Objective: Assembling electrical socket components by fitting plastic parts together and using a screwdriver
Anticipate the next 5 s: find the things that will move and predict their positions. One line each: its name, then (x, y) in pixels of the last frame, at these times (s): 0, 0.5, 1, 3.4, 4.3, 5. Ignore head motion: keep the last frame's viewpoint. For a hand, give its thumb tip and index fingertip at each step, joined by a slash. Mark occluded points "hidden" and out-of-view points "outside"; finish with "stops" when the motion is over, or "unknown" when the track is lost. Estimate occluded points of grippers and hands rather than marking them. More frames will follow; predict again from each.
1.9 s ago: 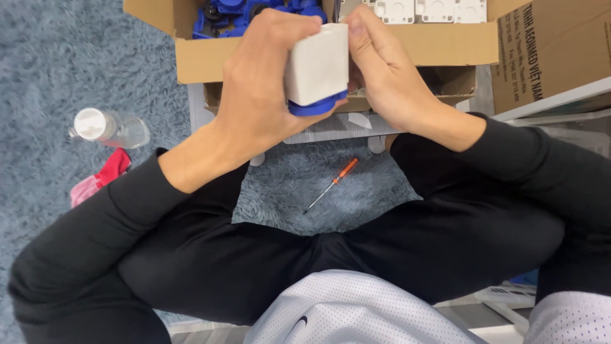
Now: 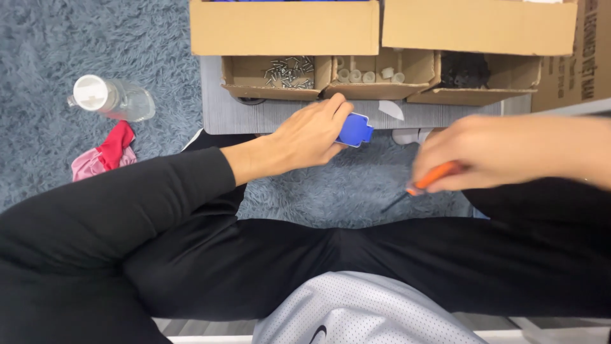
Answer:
blue and white socket assembly: (354, 130) (365, 114) (353, 108) stops
orange-handled screwdriver: (420, 185) outside (315, 54) outside outside (422, 44)
small metal screw: hidden hidden hidden outside (359, 65) (385, 92)
left hand: (348, 146)/(348, 115) (347, 112)/(352, 101) (372, 170)/(378, 173) outside (359, 77)/(361, 72) (331, 147)/(342, 120)
right hand: (432, 197)/(420, 194) outside/(476, 10) (328, 67)/(321, 47) outside outside (420, 35)/(439, 5)

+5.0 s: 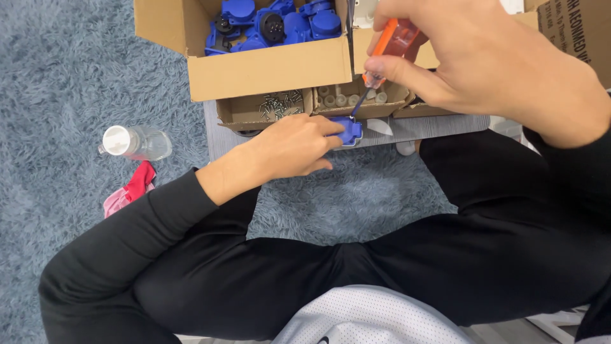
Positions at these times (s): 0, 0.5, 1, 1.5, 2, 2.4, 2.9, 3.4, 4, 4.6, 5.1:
orange-handled screwdriver: (374, 76) (371, 79) (369, 75) (370, 77) (367, 71) (367, 70) (365, 74) (362, 80) (369, 70) (370, 73) (366, 68)
right hand: (374, 68)/(386, 42) (372, 70)/(378, 41) (369, 71)/(366, 20) (375, 79)/(343, 9) (352, 76)/(351, 25) (334, 94)/(349, 10) (355, 75)/(354, 23) (380, 67)/(356, 54) (335, 84)/(352, 28) (369, 79)/(346, 25) (329, 93)/(347, 28)

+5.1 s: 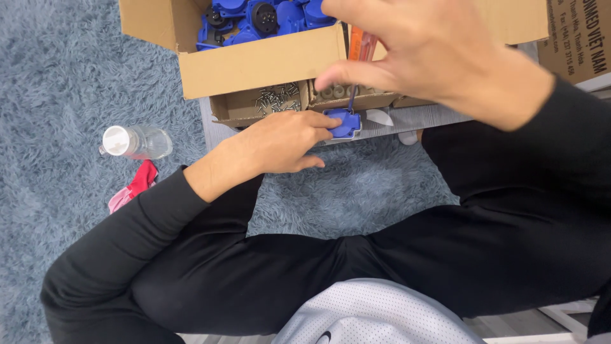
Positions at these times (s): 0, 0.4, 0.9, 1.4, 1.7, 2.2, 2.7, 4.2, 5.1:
orange-handled screwdriver: (358, 57) (363, 68) (359, 68) (358, 68) (357, 75) (362, 76) (303, 73) outside outside
left hand: (320, 166)/(331, 133) (320, 166)/(329, 135) (320, 167)/(330, 135) (313, 177)/(319, 146) (311, 191)/(317, 154) (314, 191)/(317, 156) (323, 191)/(346, 140) (235, 30)/(253, 0) (229, 15)/(229, 0)
right hand: (320, 85)/(335, 15) (367, 78)/(332, 16) (331, 96)/(326, 25) (351, 75)/(331, 28) (379, 71)/(316, 39) (366, 85)/(348, 46) (309, 88)/(302, 51) outside outside

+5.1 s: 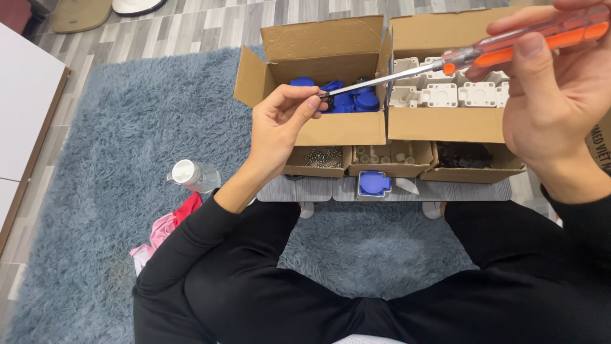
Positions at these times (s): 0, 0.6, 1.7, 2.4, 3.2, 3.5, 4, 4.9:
orange-handled screwdriver: (456, 63) (461, 65) (457, 81) (413, 157) (405, 153) (400, 151) (404, 145) (403, 141)
small metal screw: (322, 96) (325, 103) (354, 136) (390, 185) (384, 182) stops
left hand: (316, 101)/(317, 94) (320, 110)/(323, 102) (353, 146)/(349, 140) (351, 198)/(380, 190) (364, 202)/(380, 179) (360, 203)/(375, 180) stops
right hand: (528, 36)/(554, 7) (533, 39)/(519, 24) (502, 47)/(488, 42) (410, 158)/(416, 138) (405, 155)/(405, 129) (417, 148)/(388, 107) (385, 163)/(398, 117) (382, 159)/(390, 111)

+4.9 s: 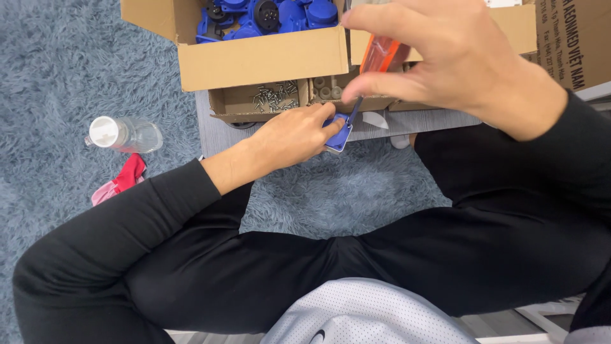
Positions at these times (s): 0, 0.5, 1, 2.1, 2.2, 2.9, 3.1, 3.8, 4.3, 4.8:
orange-handled screwdriver: (370, 69) (366, 75) (367, 79) (370, 86) (371, 85) (372, 94) (367, 85) (370, 88) (369, 84) (365, 81)
right hand: (343, 97)/(351, 21) (361, 83)/(350, 17) (368, 91)/(340, 15) (379, 89)/(340, 20) (376, 98)/(344, 25) (391, 92)/(341, 32) (377, 99)/(344, 25) (371, 106)/(341, 30) (371, 91)/(342, 30) (345, 105)/(348, 47)

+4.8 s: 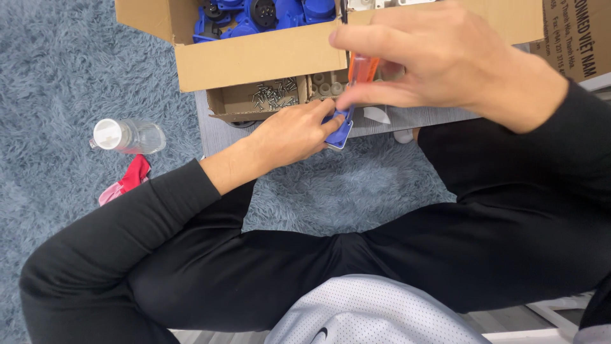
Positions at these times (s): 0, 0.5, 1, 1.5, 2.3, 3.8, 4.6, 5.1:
blue and white socket assembly: (339, 130) (340, 130) (342, 129) (345, 131) (353, 121) (337, 130) stops
orange-handled screwdriver: (359, 76) (362, 77) (368, 70) (344, 41) (281, 85) hidden hidden (353, 53)
small metal screw: hidden hidden hidden hidden hidden (254, 35) (261, 50) (279, 122)
left hand: (321, 144)/(339, 116) (323, 140)/(339, 113) (323, 135)/(338, 111) (321, 138)/(333, 123) (347, 141)/(336, 130) (255, 46)/(259, 34) (265, 62)/(271, 40) (311, 106)/(315, 58)
right hand: (340, 101)/(340, 42) (355, 94)/(344, 38) (339, 78)/(351, 30) (369, 9)/(372, 14) (285, 97)/(281, 84) unknown

